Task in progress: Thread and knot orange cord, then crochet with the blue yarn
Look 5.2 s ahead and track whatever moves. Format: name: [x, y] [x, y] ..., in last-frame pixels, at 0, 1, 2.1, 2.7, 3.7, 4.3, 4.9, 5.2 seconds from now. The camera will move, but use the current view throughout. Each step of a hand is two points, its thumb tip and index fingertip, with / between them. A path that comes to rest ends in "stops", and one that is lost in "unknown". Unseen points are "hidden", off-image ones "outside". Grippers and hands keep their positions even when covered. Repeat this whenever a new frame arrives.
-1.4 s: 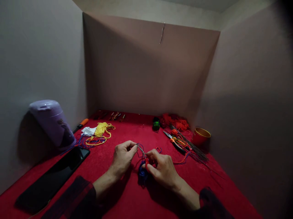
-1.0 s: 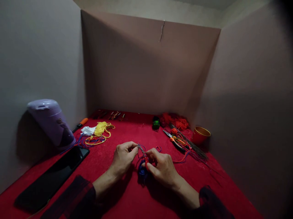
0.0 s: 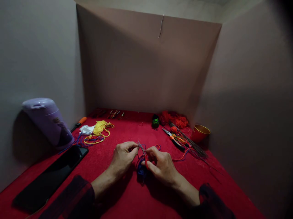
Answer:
red-handled crochet hook: [146, 155] [145, 157] [152, 147] [145, 142] [145, 145] [146, 149] stops
orange cord: [141, 151] [141, 152] [137, 146] [138, 148] [139, 146] [140, 146] [145, 146] [144, 146]
left hand: [137, 147]/[140, 150] [137, 148]/[140, 151] [132, 135]/[131, 139] [135, 137]/[135, 139] [134, 140]/[134, 140] [138, 142]/[140, 144] [145, 146]/[146, 146] [144, 146]/[145, 146]
right hand: [147, 162]/[146, 155] [143, 164]/[144, 155] [151, 151]/[152, 146] [142, 146]/[143, 141] [141, 149]/[143, 144] [142, 151]/[143, 146] [140, 152]/[144, 146] [141, 151]/[145, 145]

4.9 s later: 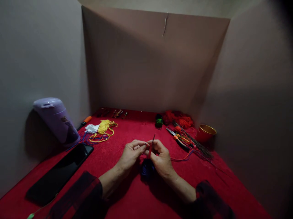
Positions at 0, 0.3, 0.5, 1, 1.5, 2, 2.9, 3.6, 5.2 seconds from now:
red-handled crochet hook: [151, 148] [151, 147] [163, 141] [173, 138] [175, 136] [169, 137] [196, 129] [171, 135] [167, 142]
orange cord: [148, 145] [148, 145] [135, 134] [100, 110] [77, 108] [99, 137] stops
left hand: [149, 145]/[150, 145] [148, 145]/[149, 145] [130, 127]/[130, 125] [78, 72]/[71, 64] [90, 83]/[85, 81] unknown
right hand: [144, 151]/[147, 145] [145, 149]/[148, 144] [157, 141]/[160, 136] [169, 136]/[173, 133] [171, 135]/[175, 132] [165, 138]/[168, 134] [189, 127]/[196, 125] [174, 138]/[171, 132] [165, 145]/[164, 147]

